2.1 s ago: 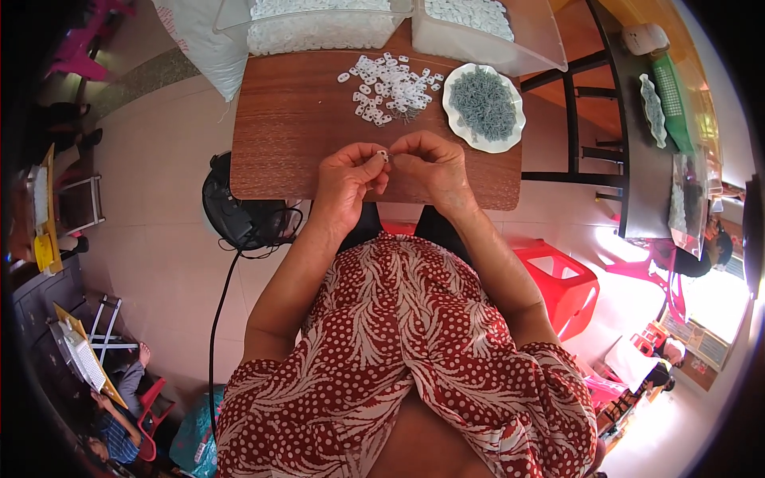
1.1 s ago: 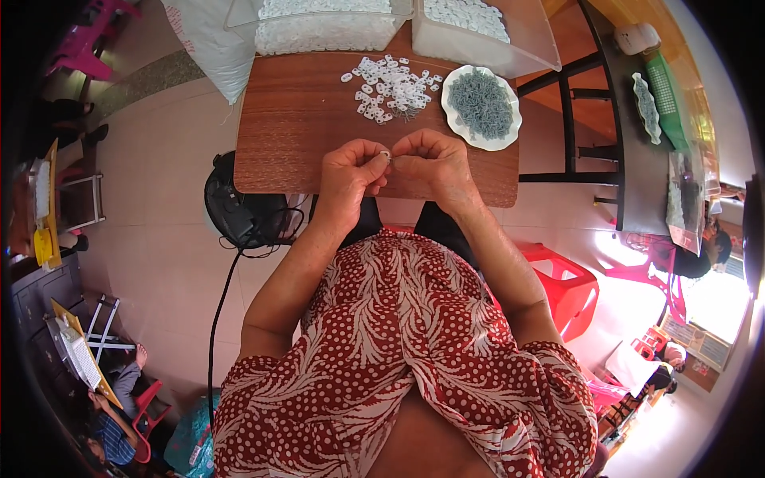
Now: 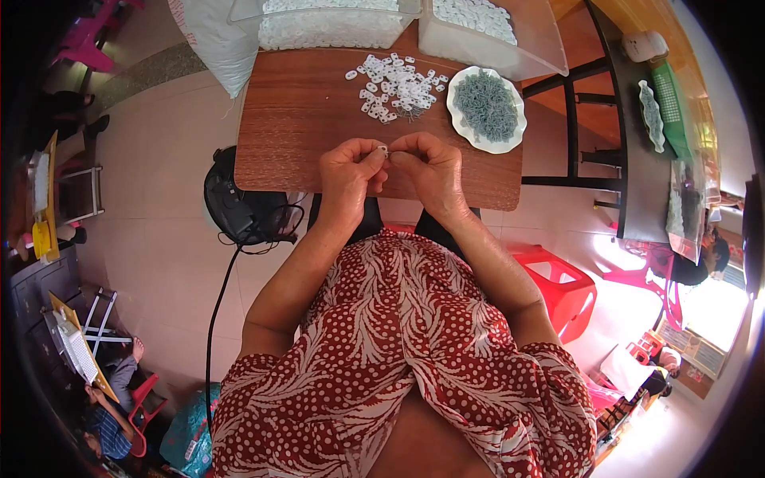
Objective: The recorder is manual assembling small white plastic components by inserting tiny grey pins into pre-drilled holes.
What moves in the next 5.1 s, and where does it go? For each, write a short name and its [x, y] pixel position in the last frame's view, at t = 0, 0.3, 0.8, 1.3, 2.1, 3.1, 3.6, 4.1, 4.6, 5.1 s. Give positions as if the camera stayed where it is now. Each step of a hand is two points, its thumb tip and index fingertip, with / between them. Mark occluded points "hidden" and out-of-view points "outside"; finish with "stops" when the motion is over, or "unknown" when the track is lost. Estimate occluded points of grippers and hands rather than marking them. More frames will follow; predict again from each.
small white plastic insert: [382, 149] [384, 150] [380, 151] [380, 151] hidden [349, 143] [355, 139] [380, 143] [392, 153] [388, 153]
tiny grey pin: [390, 152] [390, 152] [385, 152] [387, 152] hidden [353, 141] [359, 135] [386, 139] [395, 146] hidden
left hand: [382, 148]/[386, 148] [383, 149]/[387, 151] [380, 150]/[384, 153] [378, 150]/[383, 152] [367, 147]/[371, 152] [342, 137]/[348, 142] [350, 133]/[354, 137] [374, 137]/[376, 138] [385, 143]/[386, 145] [382, 145]/[383, 147]
right hand: [396, 157]/[394, 149] [399, 156]/[398, 151] [393, 156]/[393, 149] [393, 156]/[390, 153] [392, 148]/[390, 147] [372, 85]/[370, 81] [383, 109]/[382, 110] [403, 131]/[398, 128] [411, 132]/[406, 131] [402, 136]/[398, 132]

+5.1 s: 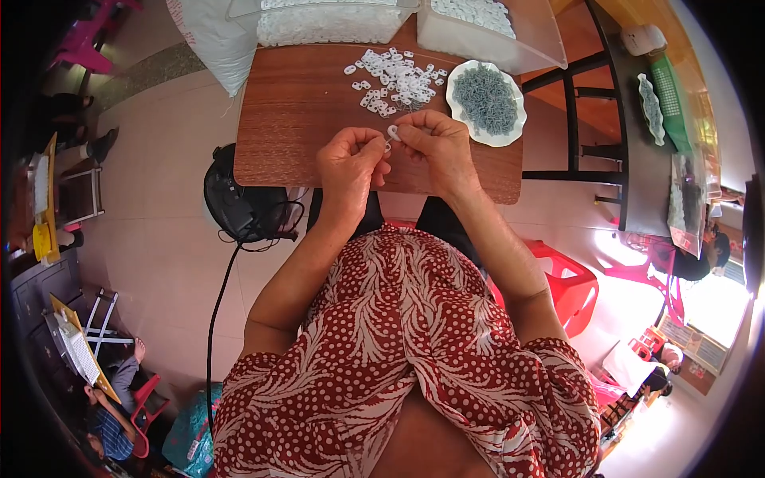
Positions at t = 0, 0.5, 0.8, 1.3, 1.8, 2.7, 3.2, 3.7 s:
right hand: [401, 128]/[398, 125] [398, 131]/[397, 126] [398, 131]/[396, 126] [397, 137]/[393, 129] [400, 142]/[394, 135] [398, 153]/[396, 134] stops

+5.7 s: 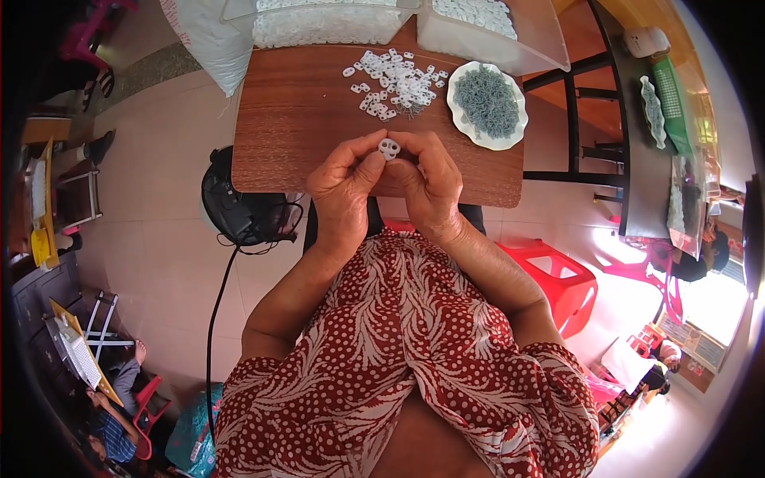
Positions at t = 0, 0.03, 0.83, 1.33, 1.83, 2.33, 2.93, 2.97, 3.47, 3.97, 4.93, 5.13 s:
small white plastic insert: [355, 88] [355, 88] [355, 88] [355, 88] [355, 88] [356, 93] [372, 122] [375, 123] [379, 145] [382, 165] [382, 173] [378, 173]
left hand: [380, 154]/[381, 134] [380, 155]/[381, 134] [380, 148]/[379, 135] [379, 144]/[380, 124] [331, 89]/[331, 80] [352, 96]/[351, 88] [370, 120]/[368, 112] [371, 120]/[369, 113] [378, 152]/[377, 154] [379, 164]/[380, 162] [378, 172]/[379, 173] unknown
right hand: [397, 159]/[396, 135] [397, 158]/[397, 135] [396, 150]/[394, 135] [406, 143]/[405, 132] [498, 4]/outside [444, 93]/[443, 86] [390, 130]/[386, 124] [389, 131]/[385, 125] [389, 160]/[386, 159] [411, 146]/[412, 140] [412, 128]/[414, 121] [405, 126]/[408, 120]

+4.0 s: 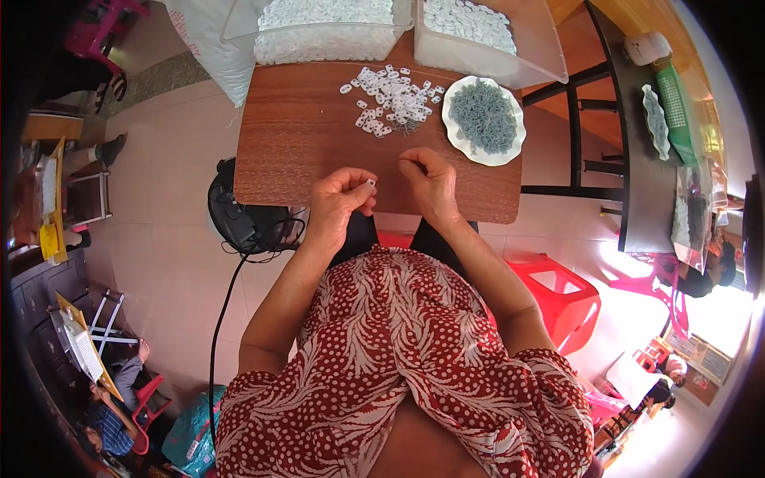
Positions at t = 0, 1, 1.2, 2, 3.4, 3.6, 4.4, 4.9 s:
small white plastic insert: [371, 183] [374, 190] [369, 190] [351, 188] [365, 185] stops
right hand: [403, 162]/[405, 157] [408, 144]/[409, 137] [400, 142]/[403, 136] [401, 139]/[404, 137] [383, 187]/[384, 174] [381, 187]/[382, 175] [375, 188]/[377, 178] [379, 186]/[376, 179]

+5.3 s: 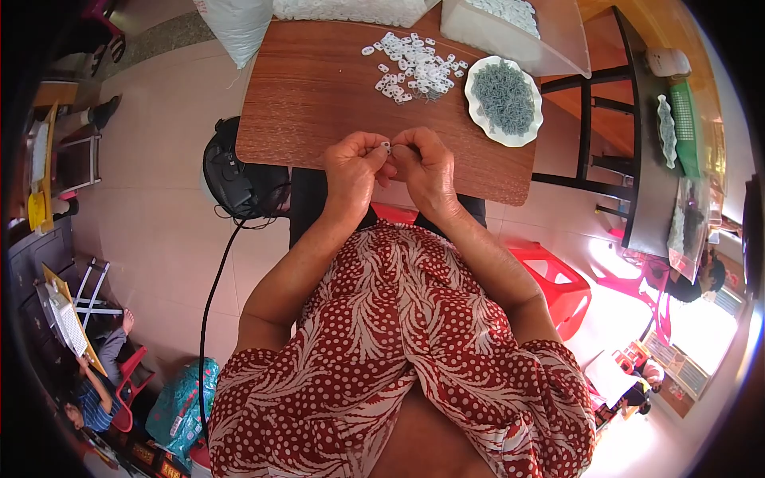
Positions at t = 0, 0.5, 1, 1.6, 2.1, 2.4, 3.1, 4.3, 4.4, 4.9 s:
small white plastic insert: [385, 146] [380, 141] [374, 136] [379, 133] [378, 134] [378, 136] [376, 140] [349, 130] [348, 130] [355, 117]
white oval two-hole plastic shell: [367, 50] [367, 50] [367, 50] [367, 50] [367, 50] [367, 50] [367, 50] hidden hidden [383, 84]
tiny grey pin: [392, 146] [387, 141] [383, 136] [385, 134] [385, 135] [385, 137] [382, 140] [355, 128] [354, 128] [360, 114]
left hand: [386, 145]/[392, 144] [378, 138]/[383, 138] [374, 134]/[380, 134] [377, 130]/[381, 129] [376, 132]/[380, 130] [376, 134]/[381, 132] [375, 140]/[380, 139] [347, 125]/[350, 130] [345, 124]/[349, 129] [350, 112]/[354, 116]
right hand: [398, 149]/[400, 146] [396, 144]/[394, 140] [389, 142]/[391, 141] [392, 137]/[392, 135] [392, 137]/[391, 135] [391, 140]/[390, 137] [387, 143]/[384, 146] [377, 61]/[366, 52] [378, 62]/[366, 53] [387, 84]/[383, 79]

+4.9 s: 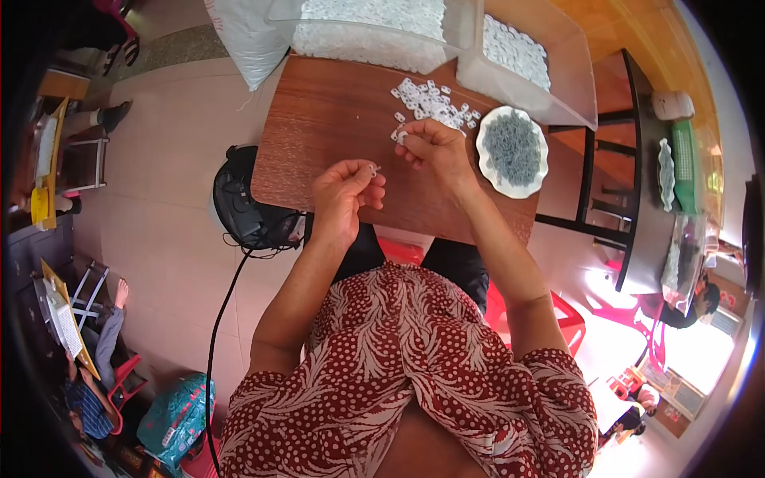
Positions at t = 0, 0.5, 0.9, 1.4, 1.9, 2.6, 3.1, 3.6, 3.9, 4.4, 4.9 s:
small white plastic insert: [373, 170] [402, 179] [405, 190] [412, 203] stops
white oval two-hole plastic shell: [402, 137] [416, 185] [425, 199] [429, 198] [427, 199] [418, 201] [418, 200] [423, 198] [421, 197] [425, 200] [419, 200]
tiny grey pin: [378, 167] [407, 176] [412, 188] [419, 200] [417, 200] hidden hidden hidden hidden hidden hidden
left hand: [369, 165]/[372, 168] [394, 173]/[401, 172] [400, 185]/[405, 182] [409, 198]/[409, 200] [408, 199]/[409, 202] [408, 199]/[409, 201] [409, 197]/[410, 200] [409, 192]/[411, 196] [402, 191]/[408, 195] [408, 196]/[410, 196] [409, 199]/[415, 187]
right hand: [405, 137]/[401, 131] [424, 190]/[422, 177] [428, 200]/[426, 189] [436, 198]/[432, 188] [433, 199]/[432, 188] [425, 202]/[422, 192] [420, 205]/[419, 194] [420, 208]/[428, 191] [420, 209]/[427, 190] [421, 210]/[430, 191] [416, 208]/[422, 192]

